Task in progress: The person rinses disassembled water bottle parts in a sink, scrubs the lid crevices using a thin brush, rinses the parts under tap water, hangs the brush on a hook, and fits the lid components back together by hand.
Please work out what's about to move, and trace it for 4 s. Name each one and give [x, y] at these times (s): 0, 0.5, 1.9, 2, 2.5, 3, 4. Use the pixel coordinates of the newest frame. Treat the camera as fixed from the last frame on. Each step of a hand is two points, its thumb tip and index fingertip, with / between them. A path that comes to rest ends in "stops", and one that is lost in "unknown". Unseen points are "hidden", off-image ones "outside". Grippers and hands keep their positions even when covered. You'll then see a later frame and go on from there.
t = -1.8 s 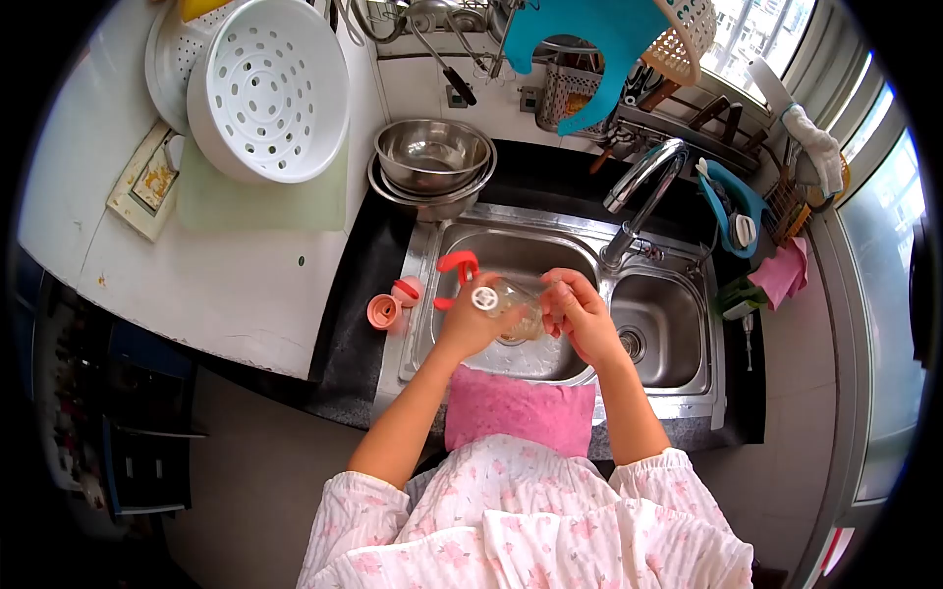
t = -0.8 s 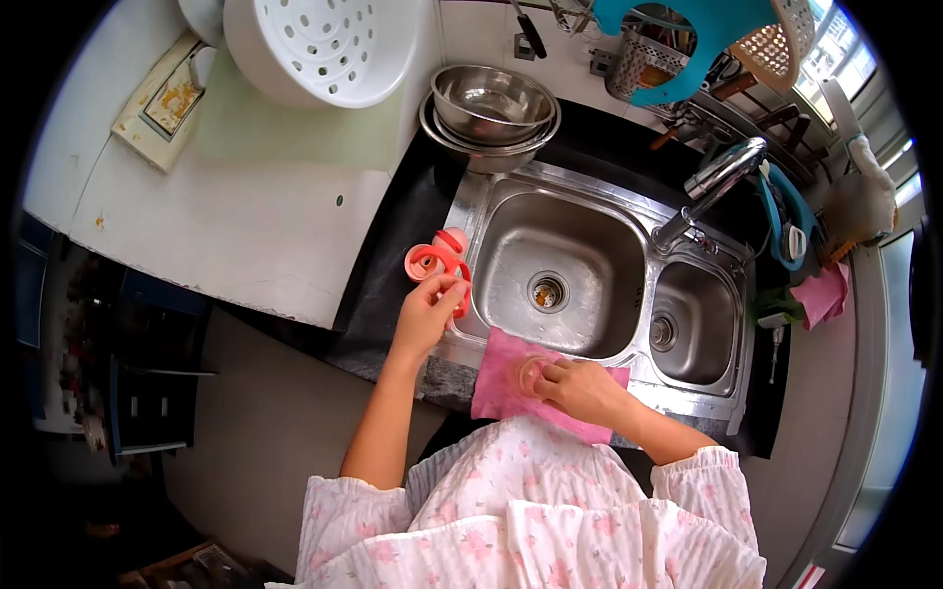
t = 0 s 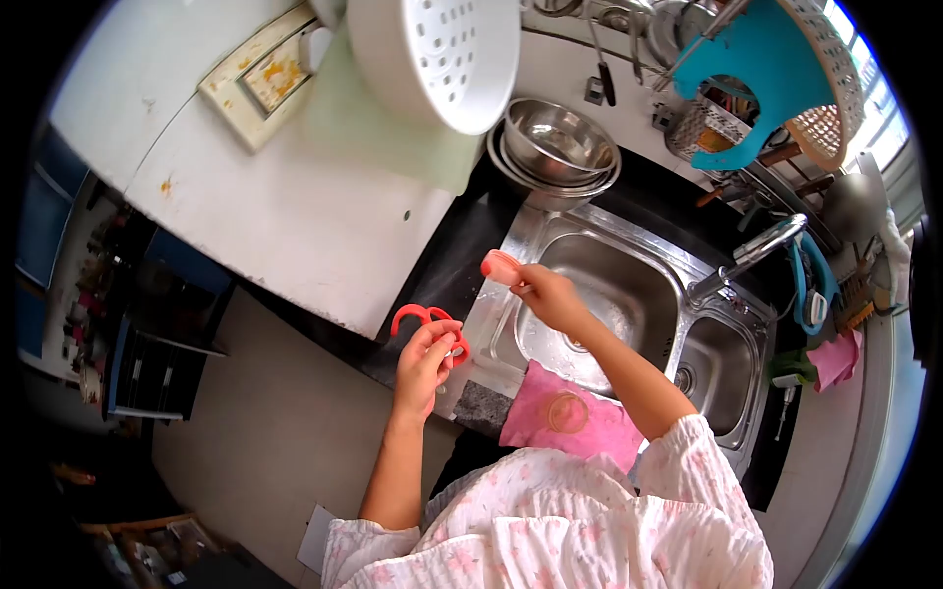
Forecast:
red handle ring with straw: [432, 321] [622, 264] [626, 267] [635, 281] [622, 278] [640, 269] [618, 301]
pink flip-top lid: [502, 268] [643, 309] [677, 297] [669, 298] [655, 303] [667, 292] [647, 315]
left hand: [450, 336]/[458, 326] [645, 293]/[646, 289] [655, 288]/[659, 281] [657, 284]/[665, 294] [656, 290]/[651, 302] [669, 279]/[664, 291] [642, 311]/[644, 311]
right hand: [516, 291]/[515, 281] [675, 295]/[657, 296] [687, 335]/[692, 314] [669, 333]/[673, 313] [742, 297]/[747, 300] [738, 301]/[738, 301] [739, 303]/[739, 304]

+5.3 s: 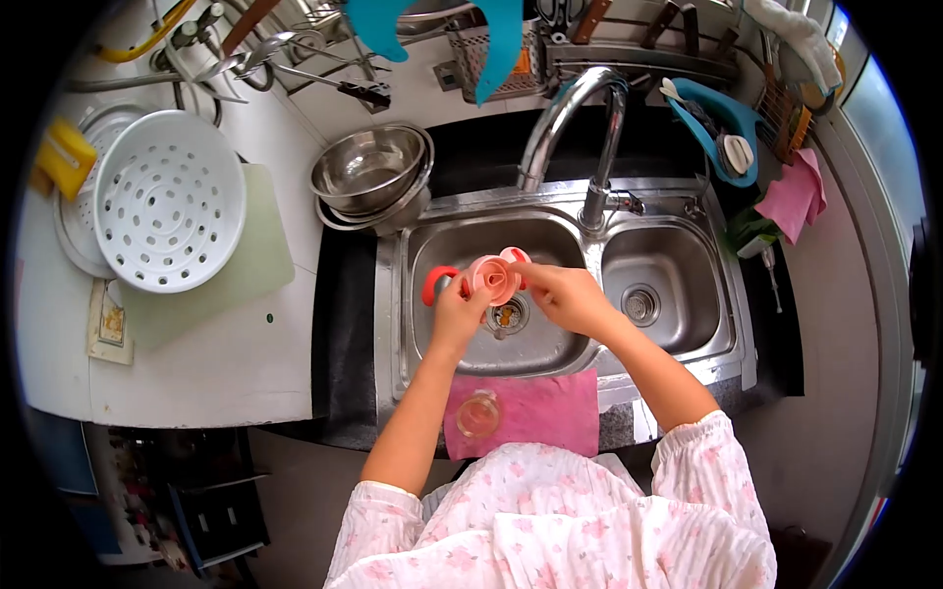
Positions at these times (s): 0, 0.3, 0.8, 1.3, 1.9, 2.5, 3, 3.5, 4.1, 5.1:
red handle ring with straw: [439, 280] [418, 262] [397, 283] [397, 299] [403, 297] [379, 309] [386, 311] [395, 304] [467, 275] [479, 257]
pink flip-top lid: [495, 277] [476, 269] [452, 263] [431, 255] [403, 250] [383, 265] [394, 268] [417, 271] [515, 271] [525, 275]
thin white-handled brush: hidden hidden hidden hidden hidden hidden hidden [48, 332] [598, 308] [576, 288]
left hand: [488, 290]/[490, 279] [472, 294]/[465, 261] [450, 286]/[442, 261] [419, 266]/[435, 255] [392, 262]/[399, 265] [372, 275]/[380, 273] [380, 278]/[389, 278] [401, 275]/[411, 280] [500, 267]/[505, 276] [520, 261]/[520, 280]
right hand: [540, 292]/[514, 271] [527, 282]/[516, 271] [512, 263]/[498, 257] [442, 322]/[434, 307] [184, 269]/[161, 272] unknown

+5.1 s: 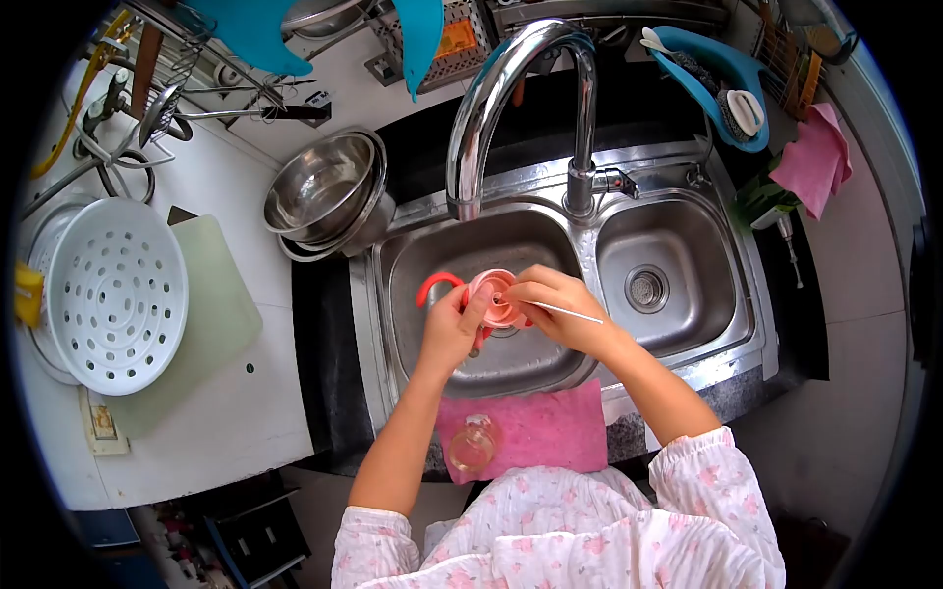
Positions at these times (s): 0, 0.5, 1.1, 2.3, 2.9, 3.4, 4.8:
red handle ring with straw: [439, 284] [435, 283] [429, 279] [427, 290] [426, 290] [419, 292] [409, 301]
pink flip-top lid: [497, 297] [497, 298] [492, 293] [484, 292] [485, 284] [481, 288] [477, 300]
thin white-handled brush: [557, 309] [556, 309] [549, 310] [551, 323] [542, 331] [557, 293] [543, 336]
left hand: [486, 284]/[493, 301] [491, 287]/[491, 300] [485, 287]/[484, 293] [465, 291]/[470, 286] [485, 302]/[468, 283] [480, 303]/[463, 285] [458, 306]/[451, 296]
right hand: [521, 308]/[516, 297] [523, 311]/[525, 301] [523, 309]/[525, 298] [513, 311]/[515, 302] [501, 302]/[506, 296] [505, 290]/[514, 287] [505, 316]/[514, 315]

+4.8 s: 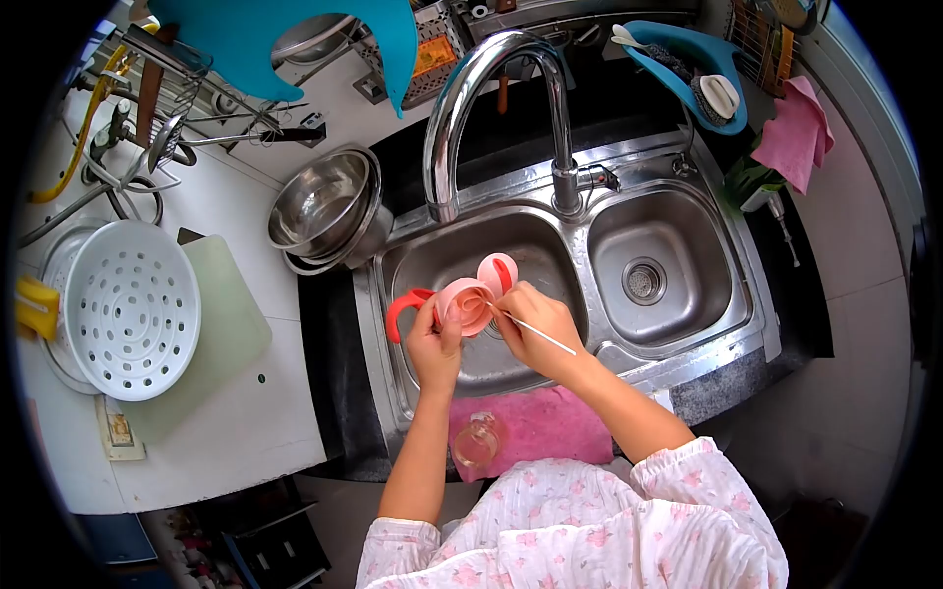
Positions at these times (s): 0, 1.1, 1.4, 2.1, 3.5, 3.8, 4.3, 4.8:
red handle ring with straw: [408, 305] [407, 312] [397, 309] [406, 301] [418, 296] [425, 299] [440, 291] [444, 282]
pink flip-top lid: [471, 300] [469, 295] [461, 292] [460, 301] [472, 322] [476, 327] [466, 319] [468, 314]
thin white-handled brush: [533, 328] [532, 344] [528, 335] [515, 335] [519, 268] [516, 282] [515, 316] [519, 300]
left hand: [454, 306]/[448, 298] [479, 310]/[456, 291] [469, 301]/[445, 284] [431, 288]/[450, 295] [434, 295]/[456, 303] [437, 291]/[468, 304] [434, 289]/[472, 305] [436, 284]/[473, 295]
right hand: [497, 312]/[505, 310] [493, 323]/[496, 319] [480, 324]/[488, 321] [480, 315]/[484, 307] [483, 302]/[487, 296] [487, 313]/[485, 306] [481, 329]/[482, 321] [481, 319]/[482, 315]

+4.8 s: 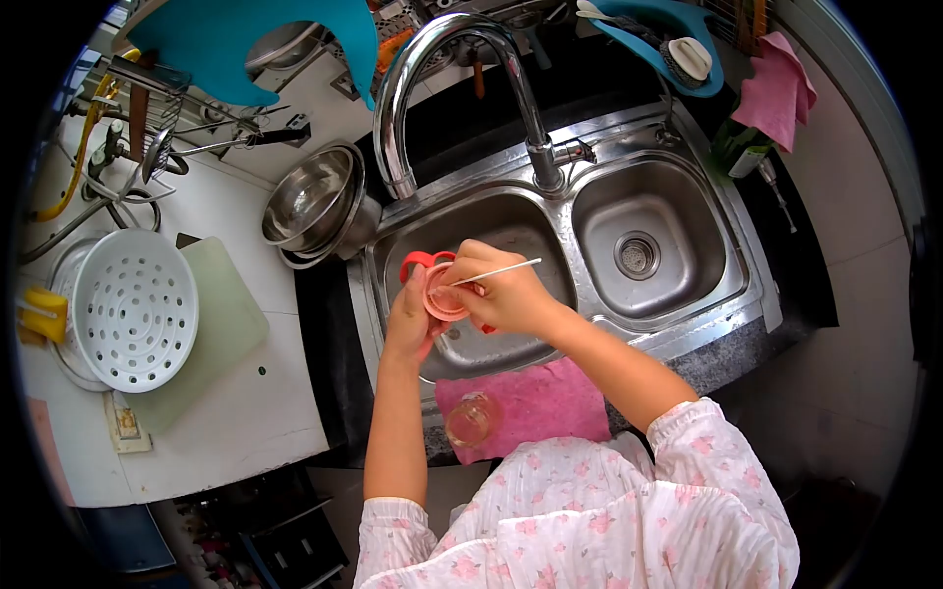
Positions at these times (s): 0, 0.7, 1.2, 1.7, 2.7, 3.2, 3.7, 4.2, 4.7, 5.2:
red handle ring with straw: [421, 262] [373, 262] [402, 290] [429, 276] [413, 262] [409, 276] [409, 276] [470, 298] [431, 276] [417, 285]
pink flip-top lid: [446, 292] [426, 281] [450, 275] [481, 265] [456, 279] [457, 274] [462, 265] [480, 267] [479, 273] [463, 265]
thin white-handled brush: [489, 272] [530, 248] [623, 136] [609, 114] [584, 120] [593, 119] [611, 115] stops
left hand: [413, 264]/[452, 274] [400, 267]/[412, 269] [405, 261]/[431, 269] [441, 251]/[464, 262] [476, 279]/[450, 267] [414, 265]/[440, 270] [419, 258]/[445, 261] [435, 258]/[463, 263] [437, 261]/[463, 270] [435, 263]/[450, 260]
right hand: [453, 294]/[454, 289] [505, 275]/[505, 271] [602, 151]/[610, 148] [591, 148]/[590, 150] [586, 152]/[593, 153] [585, 153]/[589, 153] [592, 148]/[592, 153] stops

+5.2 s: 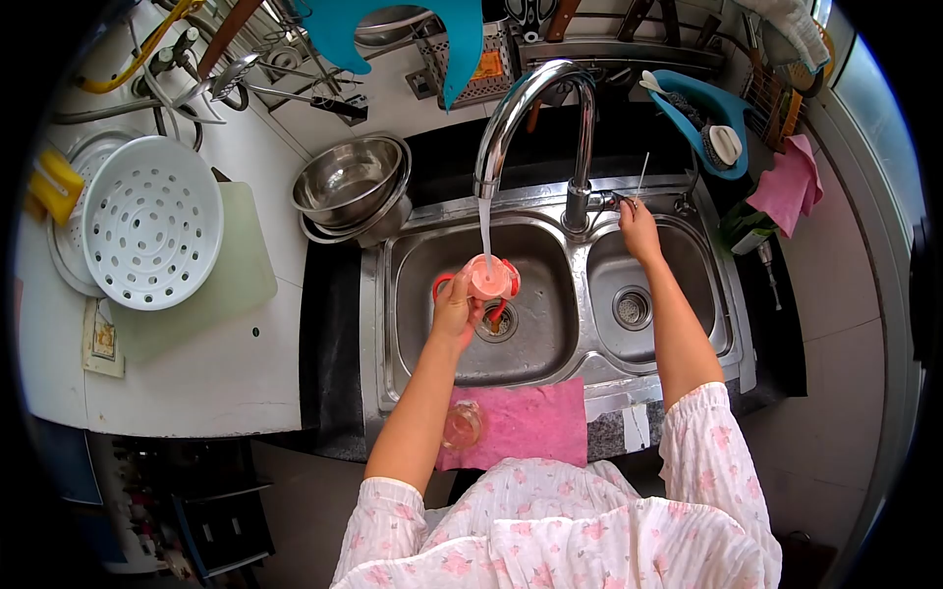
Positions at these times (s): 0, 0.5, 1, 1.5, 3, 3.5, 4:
red handle ring with straw: [443, 286] [428, 271] [396, 284] [392, 286] [416, 278] stops
pink flip-top lid: [491, 277] [479, 276] [451, 284] [445, 285] [470, 283] stops
thin white-handled brush: [641, 177] [590, 264] [538, 286] [543, 289] [525, 314] [526, 336] [529, 349]
left hand: [466, 269]/[479, 270] [491, 292]/[476, 267] [437, 292]/[439, 269] [407, 298]/[427, 267] [449, 308]/[454, 271] stops
right hand: [622, 202]/[621, 207] [565, 261]/[539, 266] [529, 274]/[506, 287] [533, 279]/[510, 292] [481, 299]/[484, 293] [477, 312]/[488, 313] [479, 314]/[480, 303]

